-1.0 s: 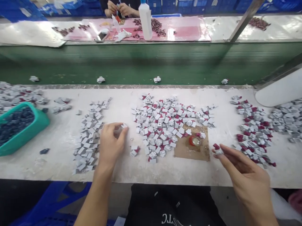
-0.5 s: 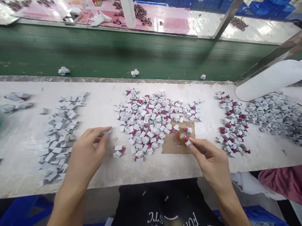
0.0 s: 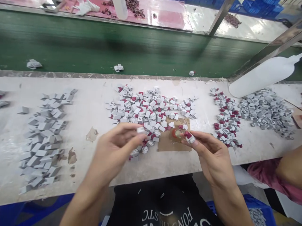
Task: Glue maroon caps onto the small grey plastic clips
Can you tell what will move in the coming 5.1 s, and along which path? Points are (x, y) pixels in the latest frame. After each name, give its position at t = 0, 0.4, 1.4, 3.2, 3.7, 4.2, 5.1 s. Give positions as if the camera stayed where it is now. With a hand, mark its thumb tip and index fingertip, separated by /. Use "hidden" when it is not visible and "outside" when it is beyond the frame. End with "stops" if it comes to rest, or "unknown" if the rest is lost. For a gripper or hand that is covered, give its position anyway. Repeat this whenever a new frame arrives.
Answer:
grey clip with maroon cap: (190, 137) (192, 135) (185, 123) (64, 54) stops
grey clip with maroon cap: (192, 73) (192, 73) (192, 73) (195, 140) (184, 136) (202, 136) (205, 140)
small grey plastic clip: (141, 130) (179, 133) (179, 121) (59, 54) stops
small grey plastic clip: hidden hidden hidden (83, 104) (108, 112) (154, 128) (200, 137)
left hand: (145, 135)/(142, 129) (185, 136)/(185, 133) (182, 125)/(183, 125) unknown
right hand: (191, 139)/(190, 132) (191, 136)/(190, 131) (184, 126)/(179, 121) (192, 141)/(189, 136) (185, 141)/(182, 136) (198, 137)/(195, 131) (191, 143)/(189, 138)

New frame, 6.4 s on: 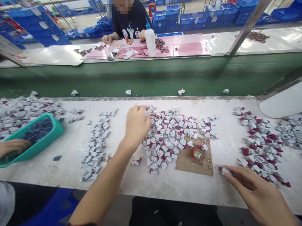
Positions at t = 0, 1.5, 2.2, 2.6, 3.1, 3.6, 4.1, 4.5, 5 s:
grey clip with maroon cap: (224, 170) (217, 160) (226, 165) (216, 149) (186, 90) (175, 95) stops
grey clip with maroon cap: (226, 91) (226, 91) (226, 91) (226, 91) (194, 88) (218, 162) (222, 165) (213, 162) (203, 157)
small grey plastic clip: hidden (172, 144) (213, 158) (204, 146) (184, 90) (172, 95) stops
small grey plastic clip: hidden hidden hidden hidden hidden hidden (106, 114) (143, 133) (174, 149)
left hand: (148, 113)/(149, 109) (170, 143)/(165, 138) (215, 162)/(215, 157) (200, 146)/(198, 142) (183, 92)/(183, 90) (172, 96)/(170, 92) (117, 110)/(113, 112) (146, 128)/(144, 124) (170, 145)/(165, 140)
right hand: (224, 175)/(221, 170) (213, 158)/(211, 153) (216, 160)/(214, 154) (200, 140)/(194, 133) (193, 91)/(189, 88) (219, 167)/(220, 162) (223, 171)/(225, 165) (213, 164)/(213, 159) (205, 160)/(200, 153)

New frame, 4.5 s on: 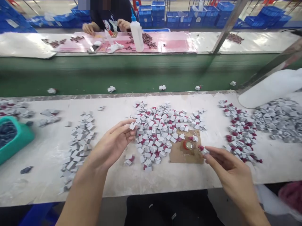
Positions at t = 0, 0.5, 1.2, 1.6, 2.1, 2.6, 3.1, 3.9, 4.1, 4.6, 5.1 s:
grey clip with maroon cap: (203, 150) (197, 147) (211, 144) (209, 147) (187, 130) (168, 83) (164, 83) stops
grey clip with maroon cap: (198, 88) (198, 88) (198, 88) (198, 88) (198, 88) (173, 82) (204, 146) (204, 147) (200, 146) (197, 147) (208, 142)
small grey plastic clip: (133, 126) (167, 139) (201, 143) (199, 144) (181, 130) (165, 82) (161, 84) stops
small grey plastic clip: hidden hidden hidden hidden hidden hidden hidden (103, 109) (113, 114) (121, 120) (176, 126)
left hand: (136, 124)/(134, 121) (162, 139)/(157, 135) (201, 144)/(197, 142) (199, 148)/(200, 145) (181, 134)/(182, 133) (161, 90)/(161, 89) (165, 88)/(162, 85) (107, 108)/(107, 111) (110, 112)/(113, 115) (120, 121)/(117, 119) (172, 129)/(174, 125)
right hand: (203, 153)/(203, 148) (196, 150)/(191, 144) (205, 147)/(204, 141) (200, 150)/(200, 146) (185, 135)/(181, 129) (171, 84)/(168, 84) (208, 150)/(205, 149) (206, 151)/(203, 149) (201, 149)/(197, 147) (198, 150)/(194, 148) (207, 142)/(203, 138)

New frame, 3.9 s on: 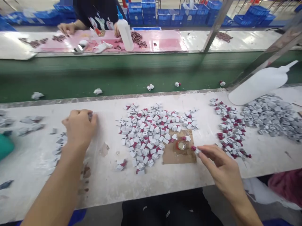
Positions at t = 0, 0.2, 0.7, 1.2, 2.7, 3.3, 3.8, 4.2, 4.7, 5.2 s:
grey clip with maroon cap: (195, 149) (191, 149) (188, 150) (196, 146) (143, 90) (151, 87) stops
grey clip with maroon cap: (177, 84) (177, 84) (177, 84) (177, 84) hidden (198, 148) (193, 148) (188, 148) (187, 150) (195, 151)
small grey plastic clip: (90, 116) (101, 120) (110, 126) (161, 133) (139, 91) (148, 88) stops
small grey plastic clip: hidden hidden hidden hidden hidden hidden (91, 128) (117, 131) (110, 139) hidden
left hand: (96, 114)/(97, 116) (100, 117)/(104, 120) (111, 126)/(108, 124) (164, 133)/(165, 128) (142, 94)/(141, 93) (157, 91)/(155, 87) (98, 129)/(94, 126) (117, 127)/(119, 129) (108, 143)/(111, 135) unknown
right hand: (199, 152)/(196, 150) (194, 151)/(190, 149) (191, 151)/(187, 149) (198, 144)/(194, 140) (137, 82)/(141, 78) (199, 150)/(199, 148) (196, 152)/(196, 149) (191, 150)/(189, 147) (191, 152)/(186, 149) (196, 151)/(194, 146)

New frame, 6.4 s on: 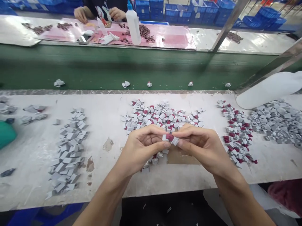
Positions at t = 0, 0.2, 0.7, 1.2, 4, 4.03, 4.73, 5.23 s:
grey clip with maroon cap: (173, 139) (156, 138) (120, 138) (86, 150) (97, 90) stops
grey clip with maroon cap: (149, 84) (149, 84) (149, 84) (149, 84) (227, 142) (229, 143) (205, 153) (204, 151)
small grey plastic clip: (166, 137) (157, 138) (133, 136) (121, 142) (94, 91) stops
small grey plastic clip: hidden hidden hidden hidden hidden hidden (97, 176) (108, 165)
left hand: (175, 145)/(169, 138) (169, 149)/(164, 140) (151, 146)/(148, 138) (141, 147)/(137, 141) (59, 189)/(50, 185) (60, 189)/(53, 184) (100, 172)/(100, 163) (112, 162)/(105, 161)
right hand: (174, 139)/(170, 136) (167, 142)/(165, 139) (154, 137)/(150, 134) (138, 141)/(135, 138) unknown

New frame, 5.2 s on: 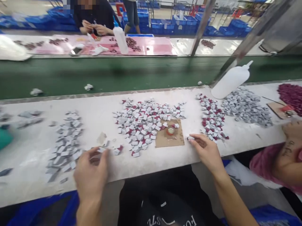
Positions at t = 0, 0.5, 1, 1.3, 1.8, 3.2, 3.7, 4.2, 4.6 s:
grey clip with maroon cap: (190, 138) (193, 139) (178, 132) (174, 133) (184, 127) (149, 84) (140, 84) stops
grey clip with maroon cap: (200, 83) (200, 83) (200, 83) (200, 83) (200, 83) (166, 82) (181, 113) (194, 136) (178, 131)
small grey plastic clip: (102, 149) (113, 146) (124, 143) (148, 137) (172, 127) (146, 85) (137, 85) stops
right hand: (190, 137)/(189, 136) (194, 140)/(193, 137) (179, 134)/(177, 130) (178, 133)/(174, 130) (184, 124)/(183, 119) (164, 83)/(163, 82) (182, 109)/(180, 110) (194, 136)/(193, 135) (180, 132)/(177, 129)

